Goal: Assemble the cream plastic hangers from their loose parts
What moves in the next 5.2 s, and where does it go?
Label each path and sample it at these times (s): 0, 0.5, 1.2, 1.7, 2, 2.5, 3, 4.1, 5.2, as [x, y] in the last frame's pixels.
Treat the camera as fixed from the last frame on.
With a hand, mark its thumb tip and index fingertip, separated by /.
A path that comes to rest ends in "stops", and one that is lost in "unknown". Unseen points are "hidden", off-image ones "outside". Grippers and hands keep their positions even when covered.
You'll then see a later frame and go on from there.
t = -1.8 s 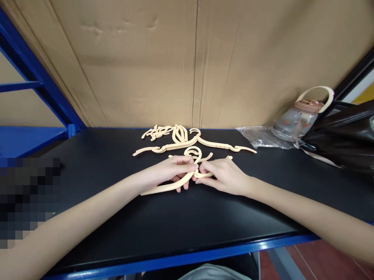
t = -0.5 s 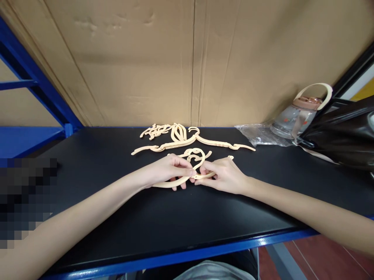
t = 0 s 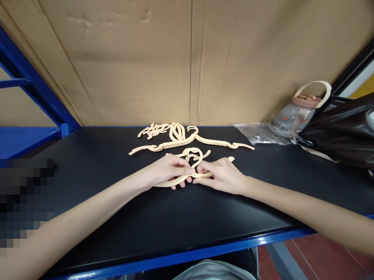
cream hanger body with hook: [199, 175] [198, 171] [197, 166] [197, 166] [196, 164] [196, 163] [198, 160] [208, 155] [207, 160]
cream hanger arm: [174, 182] [179, 179] [180, 178] [180, 178] [180, 176] [177, 179] [181, 175] [189, 168] [187, 170]
cream notched hanger end piece: [200, 157] [200, 157] [200, 157] [200, 157] [200, 157] [200, 157] [200, 157] [200, 157] [184, 157]
cream notched hanger end piece: [182, 154] [182, 154] [182, 154] [182, 154] [182, 154] [182, 154] [182, 154] [187, 151] [177, 148]
left hand: [201, 172]/[193, 181] [198, 165]/[194, 176] [200, 163]/[194, 170] [201, 163]/[191, 169] [199, 161]/[195, 167] [197, 161]/[195, 169] [197, 160]/[194, 164] [186, 155]/[190, 154] [172, 157]/[173, 159]
right hand: [195, 181]/[204, 178] [193, 177]/[203, 175] [197, 172]/[196, 168] [197, 172]/[195, 167] [197, 168]/[194, 163] [197, 169]/[191, 162] [203, 165]/[203, 165] [210, 158]/[212, 155] [203, 167]/[204, 168]

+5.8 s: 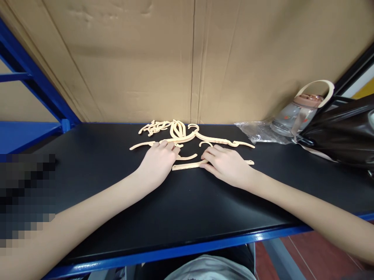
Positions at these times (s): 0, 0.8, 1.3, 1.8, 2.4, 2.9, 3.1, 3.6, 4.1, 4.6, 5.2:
cream hanger arm: [187, 166] [189, 165] hidden hidden hidden [192, 166] [192, 166] [193, 163] stops
cream notched hanger end piece: [181, 158] [190, 156] [194, 152] [194, 152] [189, 149] [188, 165] [188, 166] [179, 161] [176, 160] stops
cream notched hanger end piece: [174, 145] [166, 150] stops
left hand: [170, 155]/[175, 155] [187, 154]/[189, 151] [195, 164]/[199, 162] [196, 163]/[203, 161] [195, 163]/[194, 165] [198, 169]/[192, 167] [195, 166]/[190, 170] [183, 157]/[182, 161] [181, 161]/[178, 163] [183, 164]/[171, 168] [184, 162]/[176, 169]
right hand: [201, 164]/[205, 163] [198, 162]/[200, 161] [200, 160]/[198, 162] [196, 169]/[199, 165] [198, 165]/[199, 164] [196, 167]/[197, 163] [197, 165]/[198, 162] [197, 168]/[193, 165] [199, 162]/[199, 164] stops

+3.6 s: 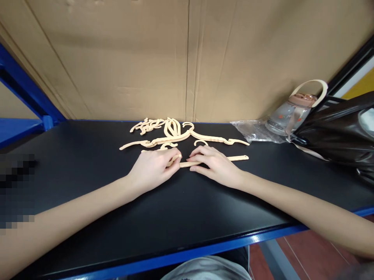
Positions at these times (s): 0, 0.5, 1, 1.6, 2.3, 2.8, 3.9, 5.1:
left hand: [177, 158]/[176, 161] [175, 162]/[172, 164] [176, 165]/[163, 169] [178, 162]/[169, 170] [179, 165]/[164, 170] [179, 169]/[164, 169] stops
right hand: [191, 168]/[188, 166] [194, 163]/[194, 165] [194, 162]/[195, 165] [193, 162]/[194, 164] [193, 162]/[193, 164] [192, 162]/[194, 165] [191, 169]/[195, 168] [192, 170]/[195, 168]

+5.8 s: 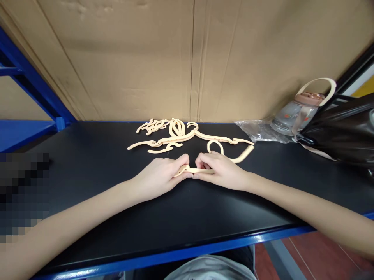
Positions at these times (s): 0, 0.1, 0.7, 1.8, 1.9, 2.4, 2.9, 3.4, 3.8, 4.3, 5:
cream hanger arm: [202, 170] [203, 172] [203, 168] [199, 176] [198, 176] [202, 171] [201, 176] stops
cream notched hanger end piece: [180, 171] [179, 173] [178, 171] [162, 183] [160, 183] [161, 188] [163, 185] stops
left hand: [190, 173]/[180, 173] [192, 174]/[180, 173] [190, 166]/[185, 170] [181, 181]/[182, 186] [181, 185]/[183, 191] [184, 186]/[184, 196] [185, 182]/[186, 193] [185, 181]/[188, 195] [188, 179]/[188, 194] [194, 179]/[187, 195] [190, 180]/[175, 192]
right hand: [194, 175]/[202, 172] [193, 175]/[201, 174] [196, 172]/[203, 172] [193, 183]/[199, 180] [192, 182]/[198, 179] [193, 179]/[201, 174] [192, 187]/[201, 179] [193, 188]/[199, 181] [193, 188]/[199, 181] [193, 191]/[198, 182] [194, 193]/[199, 184]

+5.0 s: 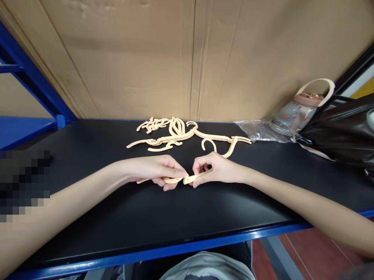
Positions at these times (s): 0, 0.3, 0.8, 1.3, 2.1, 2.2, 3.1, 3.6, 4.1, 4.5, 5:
cream hanger body with hook: [216, 156] [214, 156] [214, 156] [214, 157] [219, 156] [221, 156] [212, 160] [201, 152] [199, 151] stops
cream hanger arm: [199, 175] [199, 176] [199, 176] [199, 179] [199, 171] [200, 170] [187, 165] [184, 159] [184, 160] [179, 161] [175, 160]
cream notched hanger end piece: [165, 180] [166, 181] [164, 181] [164, 186] hidden hidden hidden hidden hidden hidden [119, 163]
left hand: [190, 177]/[175, 188] [190, 178]/[176, 190] [190, 179]/[177, 192] [188, 186]/[186, 199] [187, 178]/[176, 185] [187, 175]/[178, 181] [177, 167]/[165, 168] [176, 162]/[175, 158] [178, 161]/[175, 157] [176, 151]/[176, 144] [170, 147]/[171, 148]
right hand: [193, 189]/[198, 181] [192, 188]/[196, 181] [193, 188]/[199, 181] [192, 192]/[199, 183] [189, 181]/[197, 176] [189, 180]/[198, 174] [195, 164]/[193, 163] [203, 153]/[208, 154] [201, 157]/[206, 157] [200, 158]/[204, 157] [208, 164]/[207, 154]

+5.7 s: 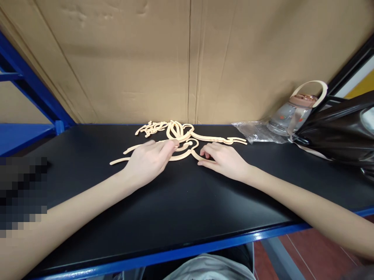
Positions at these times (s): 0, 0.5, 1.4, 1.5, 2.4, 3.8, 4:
cream hanger body with hook: [195, 153] [193, 153] [200, 158] [200, 158] [183, 173] [176, 168] [176, 168]
cream hanger arm: [175, 158] [171, 158] [163, 159] [163, 159] [142, 170] [138, 171] [137, 171]
cream notched hanger end piece: [123, 160] [129, 159] [131, 160] [132, 161] [119, 153] [110, 154] [109, 155]
cream notched hanger end piece: [181, 148] [190, 163] [222, 138] [223, 137] [210, 156] stops
left hand: [173, 149]/[174, 149] [182, 166]/[188, 164] [201, 177]/[209, 162] [207, 176]/[214, 166] [202, 168]/[197, 169] [201, 164]/[193, 167] [200, 162]/[193, 165]
right hand: [199, 163]/[204, 159] [198, 161]/[197, 165] [227, 123]/[221, 127] [230, 121]/[220, 123] [207, 153]/[205, 157] [198, 158]/[202, 155] [199, 156]/[202, 152]

